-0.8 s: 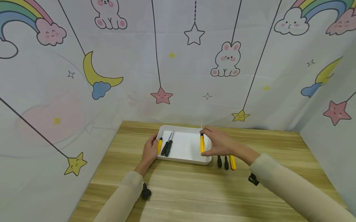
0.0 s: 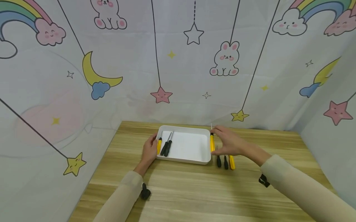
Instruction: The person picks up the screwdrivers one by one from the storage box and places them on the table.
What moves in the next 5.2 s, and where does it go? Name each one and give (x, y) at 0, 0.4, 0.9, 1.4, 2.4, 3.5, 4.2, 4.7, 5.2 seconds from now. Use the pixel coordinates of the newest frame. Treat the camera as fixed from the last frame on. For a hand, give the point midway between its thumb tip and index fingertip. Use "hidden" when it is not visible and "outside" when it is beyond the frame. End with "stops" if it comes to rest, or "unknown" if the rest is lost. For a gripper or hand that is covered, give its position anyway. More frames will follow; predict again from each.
yellow-handled screwdriver: (212, 141) (217, 143) (225, 145) (231, 147) (238, 155) (237, 159) stops
right hand: (207, 142) (212, 143) (220, 146) (225, 148) (232, 155) (231, 158) (229, 147) (225, 143) (219, 139)

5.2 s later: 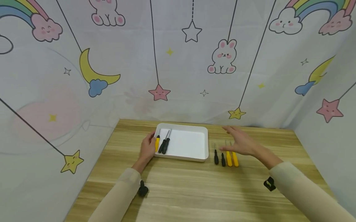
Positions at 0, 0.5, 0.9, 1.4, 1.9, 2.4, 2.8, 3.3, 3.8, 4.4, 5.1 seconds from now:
right hand: (217, 136) (212, 134) (208, 134) (206, 128) (201, 131) (202, 133) (200, 135) (200, 134) (204, 134) stops

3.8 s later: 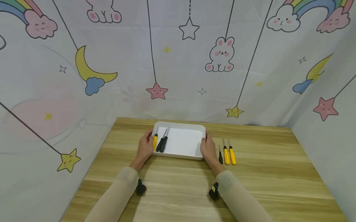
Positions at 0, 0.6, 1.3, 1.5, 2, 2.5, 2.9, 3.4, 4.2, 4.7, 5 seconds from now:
left hand: (151, 131) (150, 132) (152, 131) (152, 130) (164, 132) (164, 138) (164, 141) (163, 143) (164, 143) (165, 143) (165, 139)

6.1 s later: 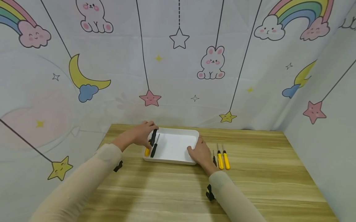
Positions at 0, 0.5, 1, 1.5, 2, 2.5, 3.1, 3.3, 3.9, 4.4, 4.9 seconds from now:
larger black-handled screwdriver: (154, 136) (148, 137) (143, 139) (140, 141) (139, 144) (141, 145) (141, 147) (140, 147) (140, 151) stops
left hand: (154, 138) (148, 138) (144, 140) (141, 142) (139, 145) (141, 148) (141, 148) (141, 148) (139, 141) (145, 139) (152, 142)

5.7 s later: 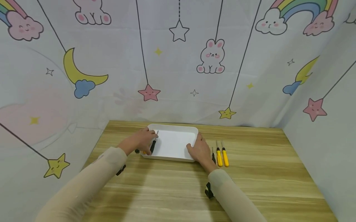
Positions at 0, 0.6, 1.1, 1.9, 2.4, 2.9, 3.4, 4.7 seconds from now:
slim black-handled screwdriver: (153, 146) (153, 144) (154, 144) (153, 141) (145, 135) (143, 134) (138, 135) (134, 141)
left hand: (153, 145) (153, 146) (154, 147) (154, 144) (147, 137) (145, 136) (140, 136) (136, 143)

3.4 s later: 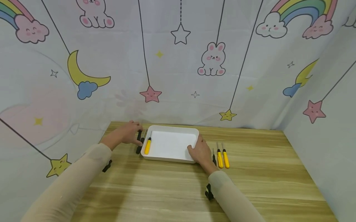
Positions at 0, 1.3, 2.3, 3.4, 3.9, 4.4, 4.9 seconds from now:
slim black-handled screwdriver: (139, 136) (135, 141) (135, 144) (135, 148) stops
left hand: (141, 137) (137, 143) (136, 147) (136, 143) (138, 136) (140, 135) (145, 136)

